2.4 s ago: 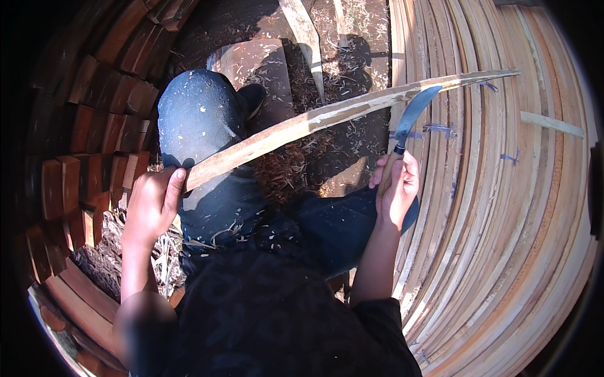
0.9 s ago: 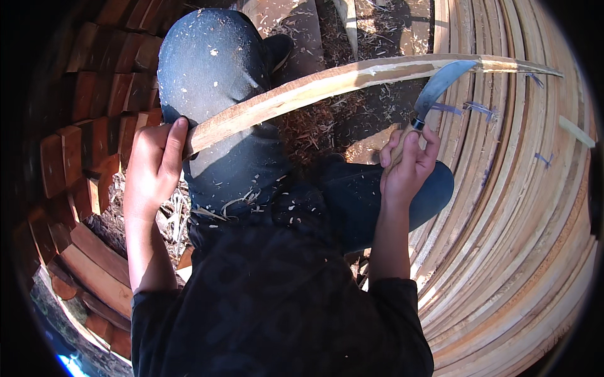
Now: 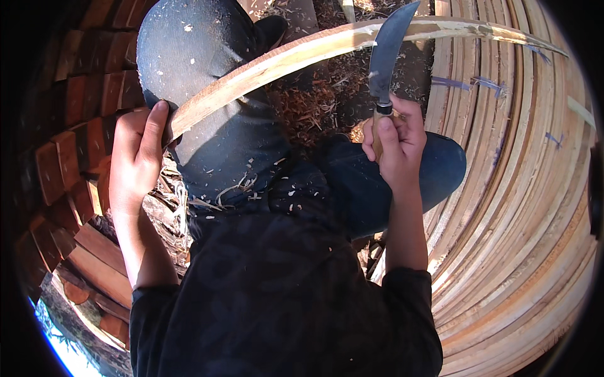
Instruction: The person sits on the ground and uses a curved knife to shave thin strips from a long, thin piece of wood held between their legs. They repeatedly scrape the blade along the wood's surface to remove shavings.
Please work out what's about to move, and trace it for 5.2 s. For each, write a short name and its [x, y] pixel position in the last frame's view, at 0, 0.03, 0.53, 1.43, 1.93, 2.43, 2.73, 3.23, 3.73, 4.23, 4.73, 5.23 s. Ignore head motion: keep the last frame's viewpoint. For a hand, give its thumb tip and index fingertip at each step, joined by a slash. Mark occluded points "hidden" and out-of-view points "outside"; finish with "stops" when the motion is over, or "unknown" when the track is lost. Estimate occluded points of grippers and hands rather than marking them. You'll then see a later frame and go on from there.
curved knife with wooden handle: [380, 81] [381, 79] [363, 83] [352, 84] [356, 75] [414, 79] [331, 90] [375, 83] [332, 85] [443, 97] [275, 108] [363, 81]
long thin wooden strip: [359, 35] [359, 34] [346, 39] [331, 45] [330, 43] [334, 45] [341, 43] [333, 45] [346, 40] [332, 44] [330, 44] [323, 45]
right hand: [399, 115]/[404, 92] [387, 116]/[392, 94] [368, 125]/[369, 103] [353, 135]/[360, 111] [359, 119]/[365, 95] [369, 118]/[379, 91] [358, 122]/[350, 110] [378, 115]/[364, 103] [365, 119]/[356, 109] [436, 124]/[423, 107] [308, 144]/[306, 129] [343, 123]/[359, 99]

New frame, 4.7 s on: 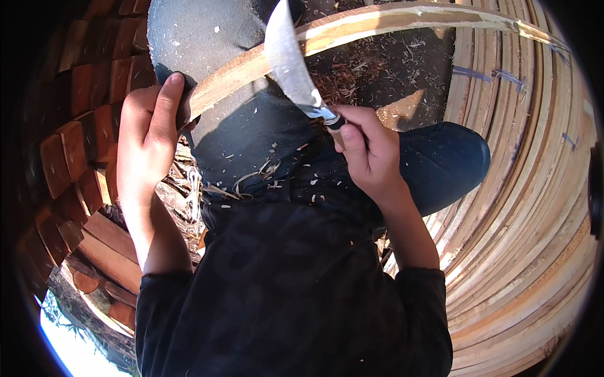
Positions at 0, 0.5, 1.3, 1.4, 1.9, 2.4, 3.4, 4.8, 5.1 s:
curved knife with wooden handle: [303, 88] [400, 65] [410, 74] [423, 68] [436, 67] [327, 82] [462, 63] [383, 62] [377, 63]
long thin wooden strip: [366, 22] [359, 23] [362, 23] [362, 21] [365, 22] [366, 20] [367, 18] [354, 25] [352, 28]
left hand: [173, 75]/[182, 115] [174, 72]/[184, 114] [175, 73]/[182, 117] [174, 69]/[183, 115] [175, 68]/[184, 114] [176, 71]/[179, 117] [179, 72]/[190, 95] [193, 64]/[203, 110] [189, 66]/[202, 107]
right hand: [337, 128]/[336, 111] [377, 107]/[395, 83] [410, 105]/[394, 84] [428, 102]/[414, 82] [399, 104]/[400, 80] [349, 129]/[353, 102] [435, 91]/[420, 61] [383, 100]/[376, 74] [373, 110]/[374, 81]

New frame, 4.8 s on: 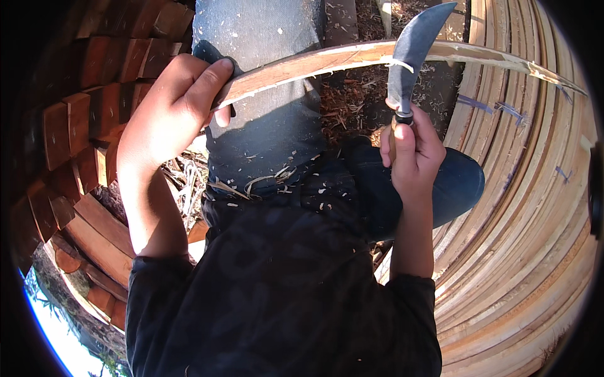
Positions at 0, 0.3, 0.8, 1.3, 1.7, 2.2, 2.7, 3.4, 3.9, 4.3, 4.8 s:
curved knife with wooden handle: [401, 89] [395, 88] [395, 90] [407, 86] [399, 92] [387, 85] [422, 82] [409, 79] [395, 89] [382, 82] [453, 98]
long thin wooden strip: [385, 53] [382, 54] [383, 54] [383, 52] [385, 52] [371, 54] [386, 51] [387, 52] [381, 51] [369, 54] [382, 53]
left hand: [228, 61]/[228, 108] [223, 61]/[227, 105] [228, 67]/[225, 86] [223, 61]/[225, 111] [223, 62]/[223, 110] [223, 60]/[223, 110] [226, 64]/[224, 96] [224, 58]/[229, 104] [226, 63]/[225, 98] [224, 62]/[225, 109] [223, 56]/[228, 105]
right hand: [397, 123]/[393, 98] [386, 131]/[390, 104] [409, 118]/[381, 100] [415, 113]/[391, 98] [418, 122]/[372, 124] [400, 117]/[372, 104] [424, 112]/[398, 93] [411, 112]/[391, 92] [415, 119]/[365, 115] [391, 113]/[361, 95] [457, 120]/[419, 96]

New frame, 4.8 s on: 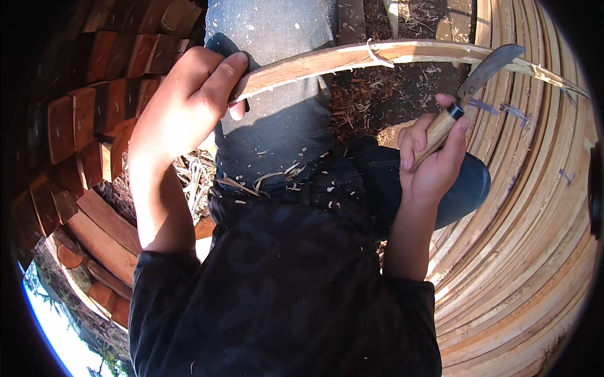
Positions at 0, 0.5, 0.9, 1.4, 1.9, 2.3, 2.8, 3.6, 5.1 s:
curved knife with wooden handle: [463, 98] [375, 93] [392, 81] [392, 77] [425, 84] [404, 88] [414, 94] [418, 102] [376, 96]
long thin wooden strip: [396, 52] [399, 50] [375, 53] [373, 53] [399, 52] [393, 51] [389, 55] [389, 66] [359, 57]
left hand: [239, 49]/[242, 99] [239, 53]/[240, 104] [239, 57]/[238, 97] [240, 56]/[243, 98] [234, 54]/[241, 91] [237, 60]/[238, 82] [241, 62]/[240, 87] [247, 75]/[234, 123] [206, 76]/[198, 121]
right hand: [466, 120]/[430, 95] [405, 122]/[353, 125] [395, 116]/[380, 99] [412, 110]/[390, 91] [434, 110]/[405, 89] [405, 118]/[384, 100] [412, 118]/[386, 103] [421, 129]/[392, 112] [396, 117]/[364, 118]

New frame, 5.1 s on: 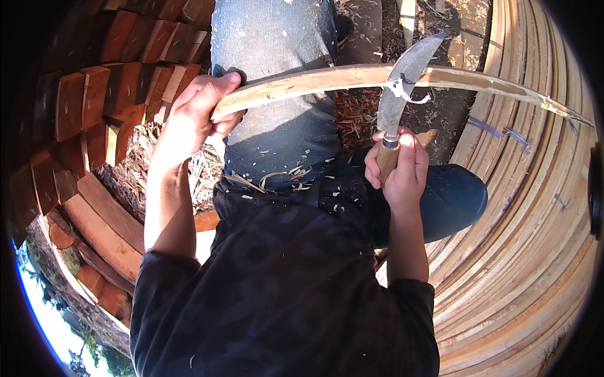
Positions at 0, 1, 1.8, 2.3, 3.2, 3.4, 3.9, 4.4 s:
curved knife with wooden handle: [391, 112] [463, 120] [426, 118] [423, 115] [344, 130] [427, 120] [355, 109] [422, 116]
left hand: [233, 73]/[219, 117] [235, 72]/[227, 116] [239, 71]/[230, 122] [238, 74]/[239, 116] [245, 71]/[232, 122] [249, 73]/[234, 123] [244, 74]/[229, 121] [249, 72]/[234, 123]
right hand: [407, 133]/[377, 132] [430, 132]/[410, 117] [386, 144]/[373, 131] [380, 142]/[363, 127] [373, 146]/[338, 165] [424, 141]/[382, 141] [371, 137]/[357, 132] [417, 134]/[379, 132]

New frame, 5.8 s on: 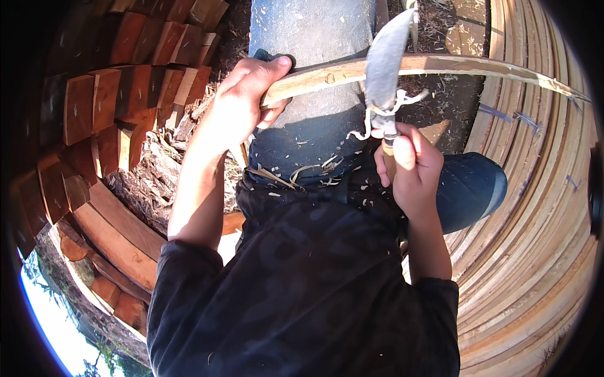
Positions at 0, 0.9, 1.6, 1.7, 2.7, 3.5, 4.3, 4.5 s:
curved knife with wooden handle: [382, 104] [456, 101] [475, 99] [480, 100] [462, 97] [479, 159] [465, 154] [425, 151]
long thin wooden strip: [412, 64] [446, 64] [440, 74] [445, 73] [471, 74] [514, 109] [517, 75] [496, 63]
left hand: [284, 54]/[268, 110] [300, 113]/[277, 119] [307, 113]/[275, 122] [311, 111]/[276, 127] [323, 101]/[287, 119] [332, 145]/[313, 123] [306, 121]/[324, 103] [306, 119]/[324, 99]
right hand: [411, 130]/[387, 128] [440, 135]/[449, 117] [461, 122]/[471, 112] [468, 125]/[478, 114] [457, 122]/[467, 115] [463, 169]/[459, 166] [446, 170]/[442, 173] [409, 177]/[410, 176]

